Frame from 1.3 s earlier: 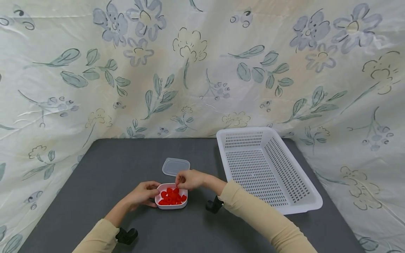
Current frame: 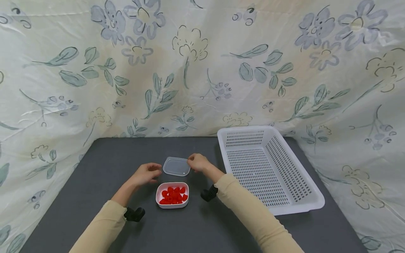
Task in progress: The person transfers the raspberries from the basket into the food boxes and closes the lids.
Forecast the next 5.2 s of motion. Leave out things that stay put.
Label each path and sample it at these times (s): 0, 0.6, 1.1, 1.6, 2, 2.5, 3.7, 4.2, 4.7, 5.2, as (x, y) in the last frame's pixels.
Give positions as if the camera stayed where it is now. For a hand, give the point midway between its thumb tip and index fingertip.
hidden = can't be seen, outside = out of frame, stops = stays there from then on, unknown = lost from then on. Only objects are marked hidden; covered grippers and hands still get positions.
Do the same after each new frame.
translucent plastic food box lid: (177, 167) (177, 167) (176, 166) (176, 163) (174, 166) (164, 173) (165, 192) stops
left hand: (162, 170) (162, 162) (166, 163) (163, 160) (160, 161) (150, 168) (152, 192) stops
right hand: (188, 161) (192, 164) (190, 165) (190, 159) (187, 161) (178, 168) (177, 199) (181, 197) (183, 191) (183, 192)

